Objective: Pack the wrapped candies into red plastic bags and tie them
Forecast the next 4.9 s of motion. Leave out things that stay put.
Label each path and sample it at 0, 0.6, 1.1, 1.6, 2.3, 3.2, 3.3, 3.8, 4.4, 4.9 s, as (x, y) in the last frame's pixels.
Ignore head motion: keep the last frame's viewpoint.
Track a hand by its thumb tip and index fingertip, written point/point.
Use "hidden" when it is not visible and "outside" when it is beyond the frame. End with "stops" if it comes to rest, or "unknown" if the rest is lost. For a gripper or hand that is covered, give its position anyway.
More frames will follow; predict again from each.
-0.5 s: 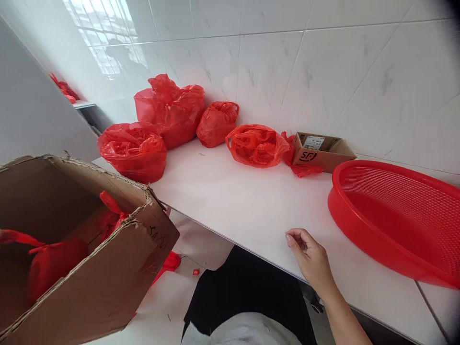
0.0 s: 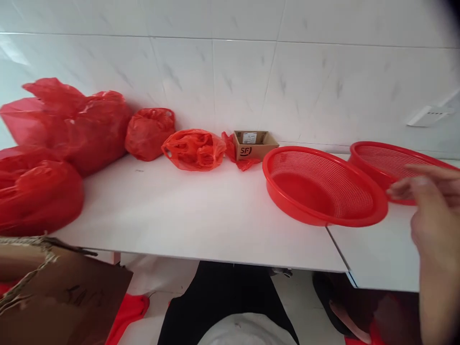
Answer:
red plastic colander basket: (323, 187) (323, 187) (318, 187) (380, 177) (403, 179) stops
red plastic colander basket: (399, 168) (414, 173) outside (292, 153) (307, 169) stops
small red plastic bag: hidden hidden hidden hidden hidden (235, 228) (233, 231) (229, 209) (225, 201) (218, 199)
right hand: (399, 182)/(394, 170) (391, 182)/(417, 189) (449, 166)/outside (368, 182)/(369, 178) (313, 217)/(324, 204) (244, 222)/(239, 214) (251, 222)/(244, 209) (276, 213)/(269, 197) (230, 206)/(229, 202) (264, 208)/(246, 195)

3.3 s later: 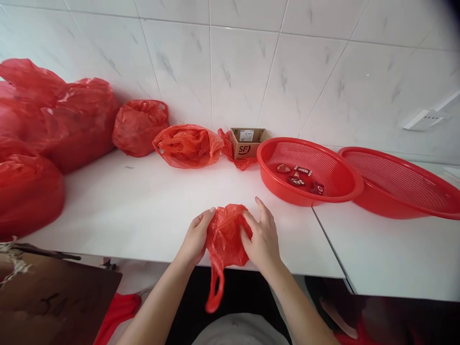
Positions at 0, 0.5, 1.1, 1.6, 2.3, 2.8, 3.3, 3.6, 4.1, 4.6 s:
small red plastic bag: (227, 237) (224, 213) (220, 203) (212, 200) (228, 202) (249, 221) (263, 214) (261, 213) (259, 209) (263, 216)
dark red candy with white label: (296, 181) (296, 181) (296, 181) (296, 181) (296, 181) (300, 174) (303, 168) (304, 165) (280, 202) (270, 221)
left hand: (216, 208)/(220, 222) (187, 205)/(177, 198) (205, 216)/(209, 197) (168, 202)/(181, 188) (194, 206)/(203, 183) (218, 208)/(219, 195) (237, 194)/(237, 187) (234, 191)/(236, 185) (240, 195)/(244, 186) (241, 194)/(242, 189)
right hand: (247, 226)/(240, 212) (273, 217)/(266, 200) (225, 209)/(224, 204) (261, 211)/(242, 197) (262, 208)/(255, 190) (279, 178)/(272, 174) unknown

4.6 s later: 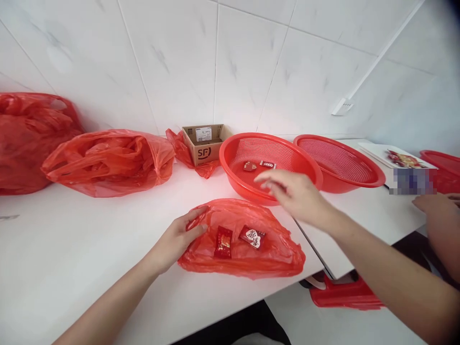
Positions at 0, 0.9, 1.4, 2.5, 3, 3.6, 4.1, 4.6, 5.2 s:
small red plastic bag: (242, 240) (243, 240) (234, 239) (238, 236) (237, 237) (229, 240) (233, 232) (234, 265) (251, 312)
small red-orange candy: hidden hidden (224, 235) (218, 228) (218, 228) hidden hidden hidden hidden
candy bar with white lettering: (267, 165) (267, 165) (267, 165) hidden (256, 178) (242, 201) (220, 237) hidden hidden
small red and tan candy: (249, 167) (249, 167) (249, 167) (250, 173) (253, 178) (218, 222) (221, 224) hidden hidden
left hand: (211, 222)/(211, 208) (207, 219)/(208, 213) (210, 215)/(207, 198) (206, 217)/(204, 199) (204, 215)/(201, 196) (197, 212)/(197, 194) (186, 232)/(178, 212) (36, 117)/(110, 148) unknown
right hand: (271, 184)/(255, 181) (249, 193)/(239, 194) (235, 233)/(230, 224) (255, 183)/(246, 176) (260, 186)/(252, 177) (213, 235)/(205, 217) (289, 240)/(284, 223) (329, 172)/(322, 172) (317, 149)/(323, 114)

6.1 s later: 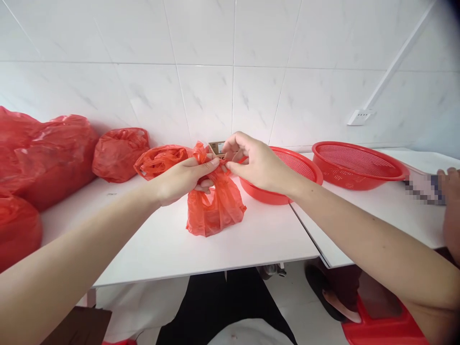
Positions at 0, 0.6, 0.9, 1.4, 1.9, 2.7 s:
small red plastic bag: (215, 205) (225, 220) (225, 221) (243, 206) (239, 229) (221, 223)
left hand: (222, 159)/(213, 176) (226, 196)/(230, 197) (218, 183)/(231, 179) (200, 206)/(203, 211) (239, 196)/(234, 203) (219, 187)/(221, 197)
right hand: (231, 165)/(228, 157) (227, 166)/(218, 168) (229, 183)/(219, 186) (263, 176)/(265, 183) (222, 178)/(226, 186) (235, 181)/(234, 178)

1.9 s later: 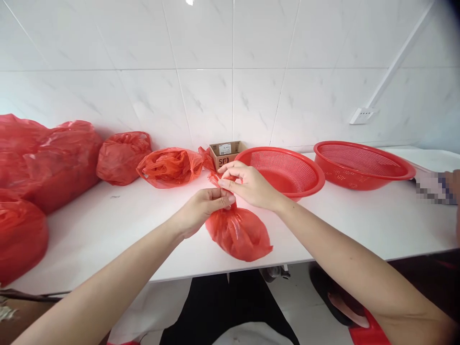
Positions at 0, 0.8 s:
small red plastic bag: (238, 231) (220, 226)
left hand: (238, 198)/(233, 205) (218, 189)/(221, 199)
right hand: (221, 180)/(225, 189) (234, 183)/(232, 180)

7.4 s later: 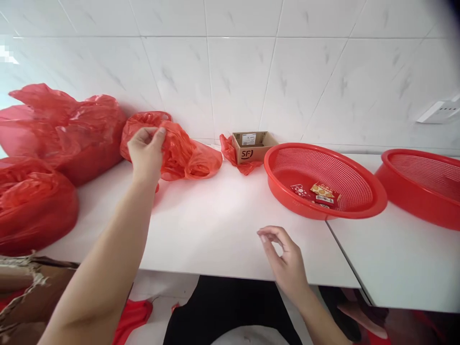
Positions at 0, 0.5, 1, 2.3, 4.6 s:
small red plastic bag: (171, 144) (183, 195) (245, 216) (265, 235) (275, 248)
left hand: (163, 132)/(163, 135) (165, 196)/(165, 201) (243, 237)/(225, 200) (218, 219)/(219, 215) (240, 228)/(230, 208)
right hand: (265, 238)/(261, 236) (216, 230)/(219, 207) (258, 226)/(253, 215) (317, 234)/(317, 219) (305, 186)/(300, 186)

